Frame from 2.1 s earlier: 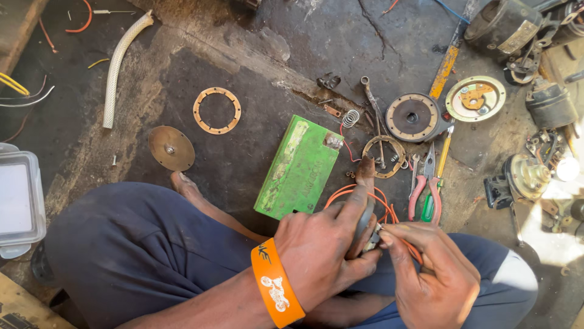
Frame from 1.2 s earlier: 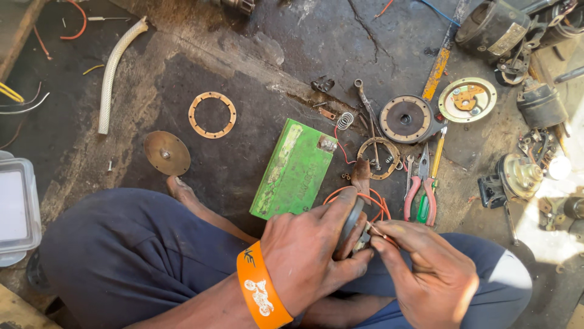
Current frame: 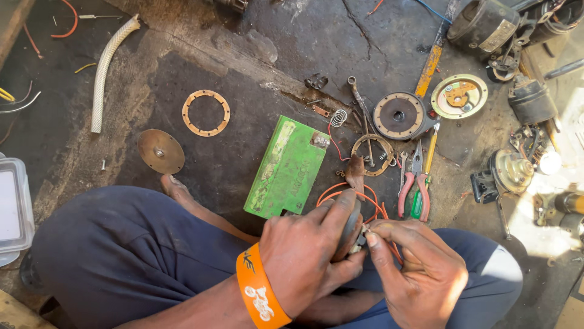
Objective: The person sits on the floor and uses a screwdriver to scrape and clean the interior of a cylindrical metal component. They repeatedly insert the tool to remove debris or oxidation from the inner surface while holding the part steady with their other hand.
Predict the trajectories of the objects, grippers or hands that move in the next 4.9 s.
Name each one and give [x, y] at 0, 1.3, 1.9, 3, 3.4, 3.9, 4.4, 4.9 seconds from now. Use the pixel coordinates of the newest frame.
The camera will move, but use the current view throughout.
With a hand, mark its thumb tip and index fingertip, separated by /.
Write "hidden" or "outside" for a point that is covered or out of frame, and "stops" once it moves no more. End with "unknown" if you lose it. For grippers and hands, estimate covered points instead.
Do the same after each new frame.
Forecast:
black and copper snail horn: [350, 230] [352, 240] [352, 224] [358, 247] [359, 251] [356, 234] [364, 272] [316, 165]
orange wire: [367, 199] [375, 206] [372, 206] [377, 204] [375, 210] [374, 208] [401, 303] [357, 230]
left hand: [363, 254]/[350, 189] [357, 277]/[373, 223] [365, 243]/[359, 213] [371, 279]/[390, 226] [374, 287]/[386, 235] [375, 260]/[377, 222] [361, 310]/[407, 276] [320, 195]/[336, 140]
right hand: [373, 236]/[376, 228] [387, 245]/[384, 246] [382, 240]/[379, 226] [401, 258]/[392, 241] [395, 268]/[395, 253] [396, 264]/[404, 230] [417, 304]/[432, 280] [423, 196]/[433, 186]

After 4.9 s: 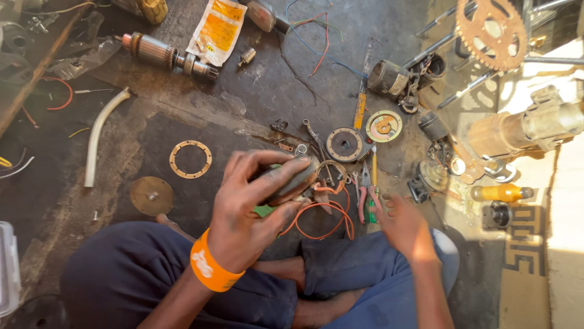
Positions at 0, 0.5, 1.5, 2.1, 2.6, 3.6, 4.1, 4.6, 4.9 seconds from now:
black and copper snail horn: [290, 181] [292, 178] [304, 186] [305, 195] [307, 199] [306, 185] [307, 189] [308, 194] [307, 210]
pink-handled pliers: [367, 189] [376, 185] [407, 208] [361, 213] [360, 215] [382, 255] [381, 246] [377, 242] [371, 246]
orange wire: [327, 218] [327, 218] [327, 218] [327, 218] [329, 232] [343, 228] [347, 230] [349, 199] [347, 218]
left hand: [296, 205]/[301, 160] [316, 210]/[324, 173] [322, 214]/[329, 175] [326, 227]/[333, 193] [325, 229]/[333, 192] [329, 226]/[345, 193] [328, 231]/[341, 204] [325, 237]/[340, 207] [322, 234]/[339, 208]
right hand: [379, 208]/[385, 199] [373, 190]/[385, 202] [435, 219]/[425, 211] [405, 228]/[389, 194] [412, 223]/[391, 193] [407, 285]/[392, 248] [405, 258]/[406, 260] [387, 257]/[372, 227] [379, 263]/[381, 249]

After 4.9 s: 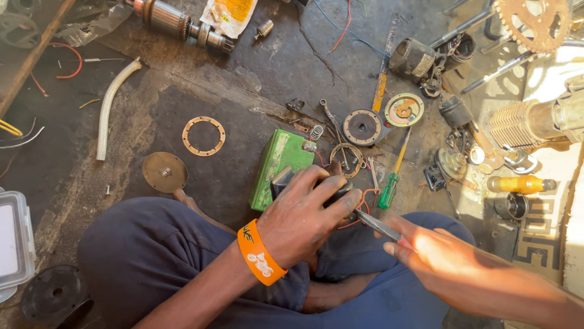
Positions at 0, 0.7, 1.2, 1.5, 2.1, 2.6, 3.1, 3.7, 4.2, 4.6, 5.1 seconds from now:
black and copper snail horn: [324, 194] [324, 185] [319, 186] [320, 200] [322, 209] [306, 207] [302, 133] [289, 118] [303, 115] [297, 109] [301, 113]
pink-handled pliers: [388, 232] [415, 231] [387, 171] [394, 177] stops
orange wire: [363, 203] [359, 206] [359, 206] [359, 206] [362, 210] [326, 200] stops
left hand: [337, 218]/[358, 193] [344, 217]/[356, 180] [332, 193]/[332, 157] [320, 182]/[333, 170] [323, 183]/[332, 176] [317, 191]/[322, 166] [269, 143]/[288, 119] [310, 149]/[280, 108] [312, 156]/[290, 114] [305, 136]/[280, 110] [321, 125]/[282, 115]
right hand: [391, 249]/[393, 235] [418, 249]/[408, 243] [383, 178]/[387, 175] [383, 166]/[382, 151] [349, 190]/[343, 177] [321, 189]/[316, 158] [328, 160]/[316, 137] [362, 137]/[356, 130] [356, 140]/[350, 134] [356, 141]/[350, 135] [366, 139]/[359, 133]

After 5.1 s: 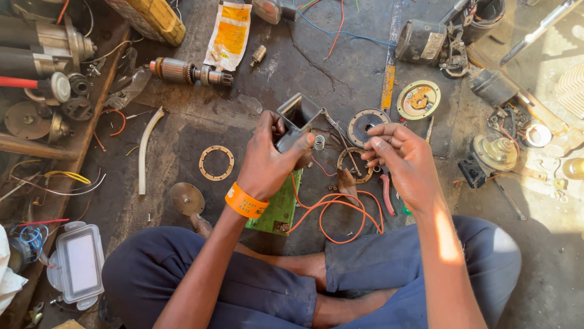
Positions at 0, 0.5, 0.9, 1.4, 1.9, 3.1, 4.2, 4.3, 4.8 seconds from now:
black and copper snail horn: [296, 128] [298, 125] [307, 127] [297, 121] [287, 117] [302, 128] [304, 130] stops
screwdriver with green handle and yellow shaft: [427, 143] [427, 143] [427, 143] [427, 143] [427, 143] [373, 191] [357, 188] [362, 188] [363, 195]
left hand: [316, 136]/[279, 133] [313, 136]/[280, 132] [321, 141]/[291, 132] [309, 137]/[281, 127] [297, 126]/[275, 123] [317, 141]/[295, 132] [311, 131]/[301, 129] [315, 131]/[294, 108] [316, 134]/[301, 126]
right hand: [376, 141]/[370, 135] [409, 164]/[408, 170] [418, 175]/[427, 185] [406, 176]/[425, 187] [415, 162]/[427, 168] [386, 229]/[384, 200] [373, 212]/[378, 197] [379, 212]/[380, 197] [379, 221]/[380, 201]

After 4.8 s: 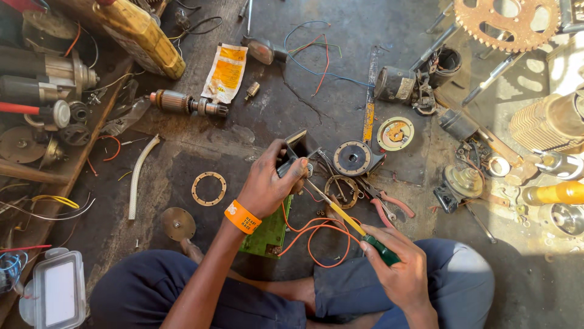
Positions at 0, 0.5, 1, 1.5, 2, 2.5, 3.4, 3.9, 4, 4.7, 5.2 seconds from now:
black and copper snail horn: [294, 160] [296, 159] [299, 157] [303, 157] [301, 156] [301, 157] [306, 153] [307, 156] [307, 155] [297, 154] [301, 153]
screwdriver with green handle and yellow shaft: [349, 220] [351, 219] [348, 221] [351, 223] [350, 221] [347, 222] [348, 223] [346, 221] [347, 221] [337, 229] [340, 231]
left hand: [305, 162]/[291, 154] [306, 160]/[292, 152] [305, 163]/[299, 150] [311, 163]/[303, 150] [313, 162]/[306, 149] [311, 162]/[306, 161] [315, 158]/[314, 148] [313, 161]/[311, 158] [315, 161]/[311, 155] [305, 160]/[305, 158] [309, 160]/[307, 160]
right hand: [364, 245]/[365, 226] [365, 244]/[366, 226] [362, 246]/[367, 227] [371, 240]/[356, 239] [366, 248]/[371, 232] [361, 256]/[366, 246] [367, 251]/[371, 240] [361, 249]/[364, 246] [365, 247]/[373, 238] [345, 262]/[347, 248] [365, 254]/[346, 260]

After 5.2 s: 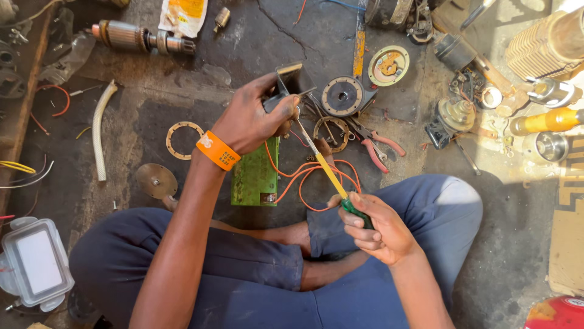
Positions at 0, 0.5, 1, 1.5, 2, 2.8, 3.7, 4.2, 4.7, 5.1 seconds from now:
black and copper snail horn: [287, 93] [283, 94] [285, 101] [271, 94] [271, 94] [275, 91] [288, 89] [294, 87] stops
screwdriver with green handle and yellow shaft: [332, 175] [332, 172] [328, 175] [318, 168] [327, 171] [331, 167] [348, 155] [346, 160] [348, 158] [340, 163]
left hand: [296, 101]/[293, 101] [292, 100]/[292, 98] [294, 110]/[288, 104] [279, 95]/[280, 85] [278, 94]/[278, 82] [281, 91]/[282, 84] [297, 87]/[298, 79] [305, 85]/[303, 89] [303, 84]/[301, 92] [303, 88]/[305, 78]
right hand: [356, 195]/[338, 203] [340, 201]/[350, 185] [343, 206]/[342, 195] [334, 197]/[330, 183] [338, 201]/[344, 184] [350, 196]/[353, 179] [368, 183]/[367, 167] [359, 191]/[351, 176] [362, 187]/[368, 172] [361, 191]/[346, 188]

